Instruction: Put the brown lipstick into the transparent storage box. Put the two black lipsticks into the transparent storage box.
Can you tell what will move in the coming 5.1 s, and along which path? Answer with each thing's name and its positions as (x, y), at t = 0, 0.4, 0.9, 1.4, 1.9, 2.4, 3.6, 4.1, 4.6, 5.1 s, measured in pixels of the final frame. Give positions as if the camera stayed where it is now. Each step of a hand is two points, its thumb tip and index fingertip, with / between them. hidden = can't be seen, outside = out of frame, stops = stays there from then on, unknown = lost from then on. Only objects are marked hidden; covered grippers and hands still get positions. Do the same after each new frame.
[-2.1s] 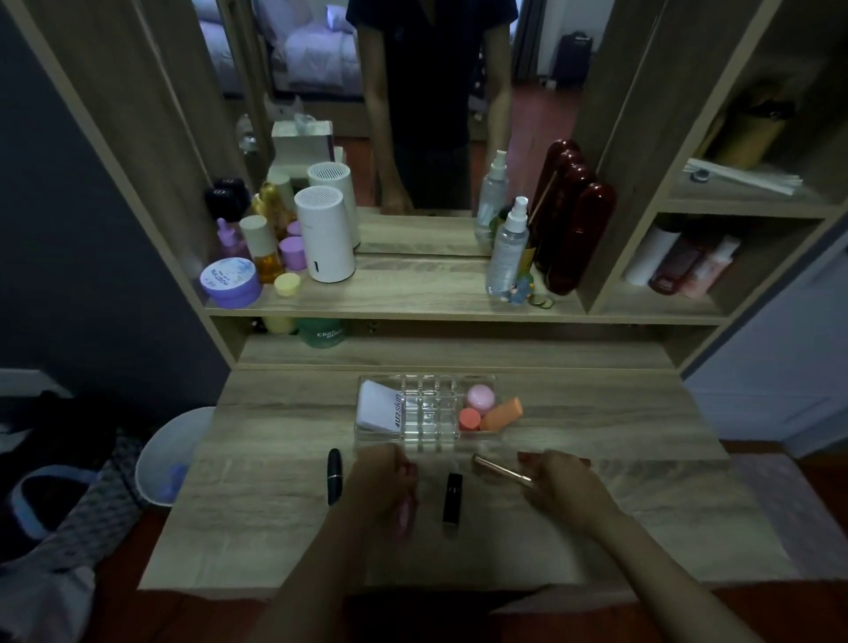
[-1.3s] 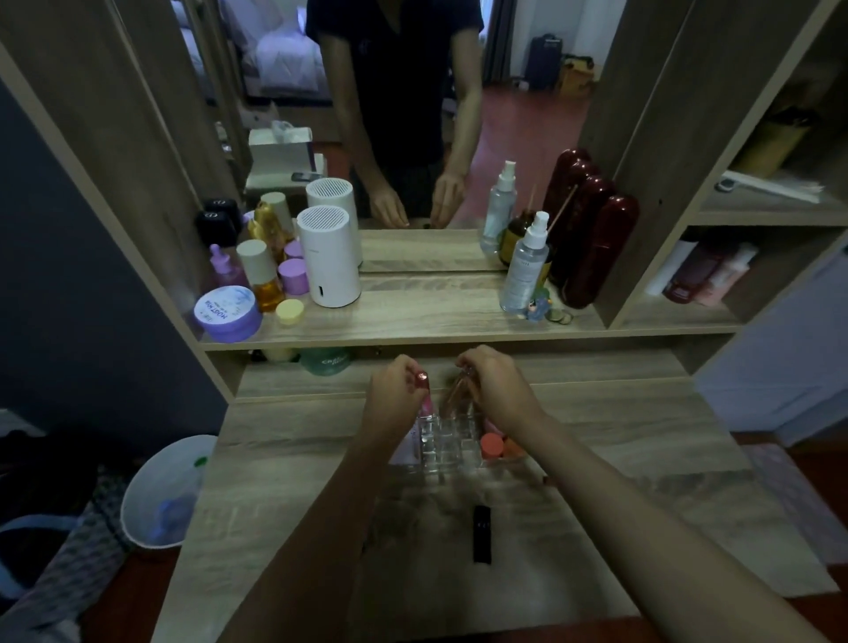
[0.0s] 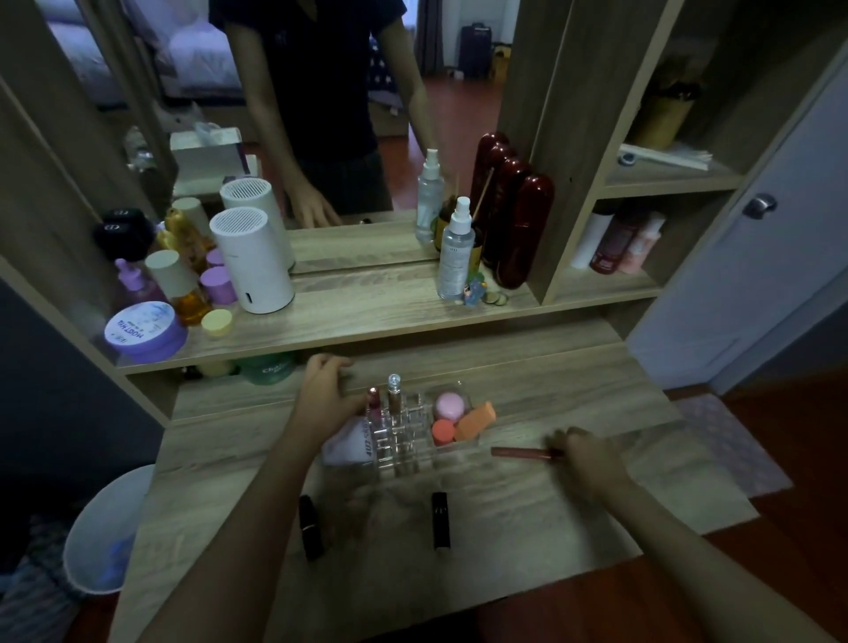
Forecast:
slim reddish-brown lipstick: (525, 453) (516, 456) (526, 441) (448, 361) (420, 387) (414, 395) (414, 388) stops
black lipstick with rounded cap: (310, 526) (310, 526) (310, 526) (310, 526) (310, 526) (310, 526) (359, 486) (361, 416) (370, 412) (375, 417)
square black lipstick: (441, 520) (441, 520) (441, 520) (441, 520) (441, 520) (441, 520) (442, 503) (437, 460) (402, 409) (398, 420)
left hand: (368, 397)/(351, 361) (356, 407)/(331, 369) (328, 407)/(325, 392) (301, 491)/(291, 494) (329, 472)/(320, 457) (323, 470)/(324, 462) (355, 472)/(355, 461) (360, 408)/(354, 395) (368, 413)/(375, 394) (376, 423)/(384, 409)
right hand: (558, 457)/(551, 454) (552, 454)/(543, 453) (560, 437)/(555, 434) (467, 342)/(460, 332) (431, 371)/(420, 366) (420, 385)/(409, 383) (436, 540)/(425, 521) (438, 449)/(431, 443) (406, 398)/(397, 394) (400, 401)/(387, 399)

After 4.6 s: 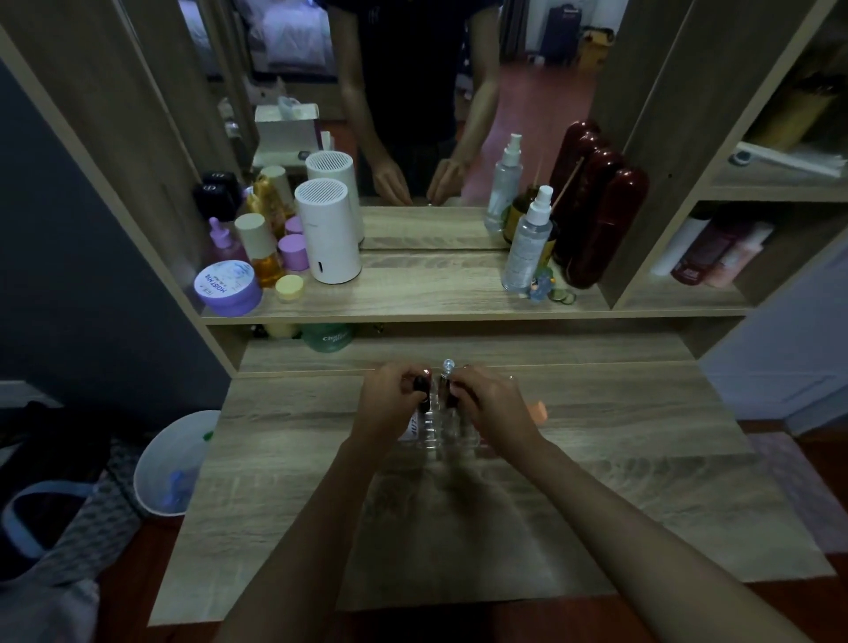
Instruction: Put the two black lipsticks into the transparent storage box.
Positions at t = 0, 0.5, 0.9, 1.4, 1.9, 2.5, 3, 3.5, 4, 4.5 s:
left hand: (420, 393)/(427, 376) (426, 405)/(434, 392) (425, 406)/(432, 393) (428, 403)/(427, 397) (444, 372)/(447, 349) (447, 364)/(451, 352) (426, 359)/(421, 343) (428, 406)/(426, 393) (427, 403)/(424, 383) (417, 400)/(414, 385)
right hand: (459, 385)/(450, 379) (452, 387)/(439, 383) (455, 396)/(447, 398) (459, 400)/(443, 391) (465, 371)/(466, 358) (467, 369)/(460, 360) (474, 362)/(478, 349) (443, 401)/(447, 394) (447, 401)/(452, 394) (445, 401)/(454, 398)

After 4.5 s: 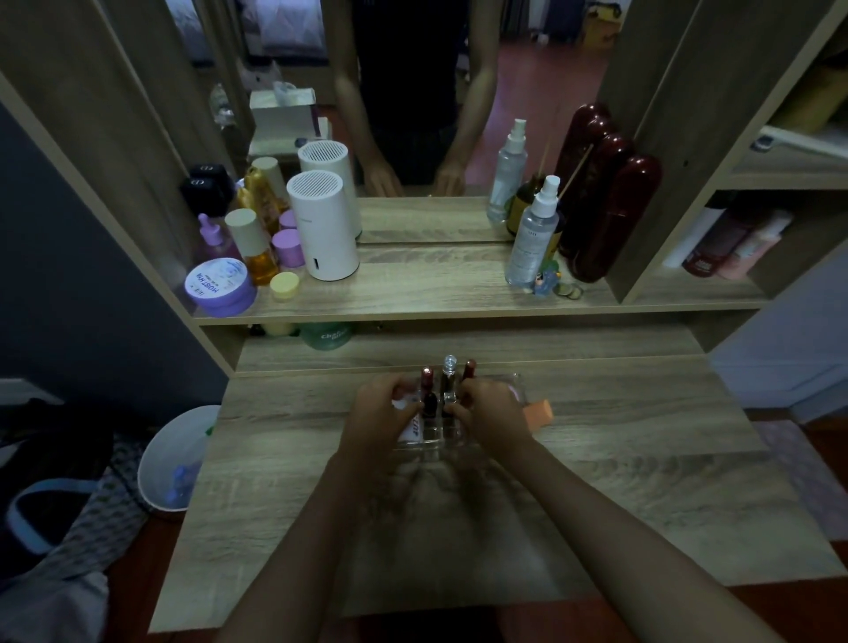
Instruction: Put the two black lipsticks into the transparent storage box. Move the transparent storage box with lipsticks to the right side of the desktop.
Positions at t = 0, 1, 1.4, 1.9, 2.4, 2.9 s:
pink lipstick: (427, 381) (428, 380) (446, 380) (560, 374) (667, 374) (695, 378)
gold lipstick with silver top: (449, 373) (449, 374) (466, 374) (580, 369) (685, 370) (712, 372)
slim reddish-brown lipstick: (469, 371) (469, 377) (487, 379) (601, 374) (707, 375) (736, 376)
black lipstick with rounded cap: (429, 404) (430, 404) (447, 404) (555, 398) (657, 398) (684, 401)
square black lipstick: (448, 404) (449, 406) (466, 406) (572, 401) (671, 401) (697, 403)
transparent storage box: (444, 419) (448, 414) (465, 414) (574, 411) (677, 410) (703, 412)
left hand: (419, 401)/(415, 385) (365, 433)/(368, 422) (386, 434)/(386, 426) (491, 426)/(495, 419) (584, 429)/(616, 426) (614, 427)/(639, 428)
right hand: (447, 401)/(457, 397) (547, 438)/(536, 446) (558, 441)/(551, 450) (659, 434)/(658, 443) (753, 433)/(750, 442) (781, 433)/(765, 434)

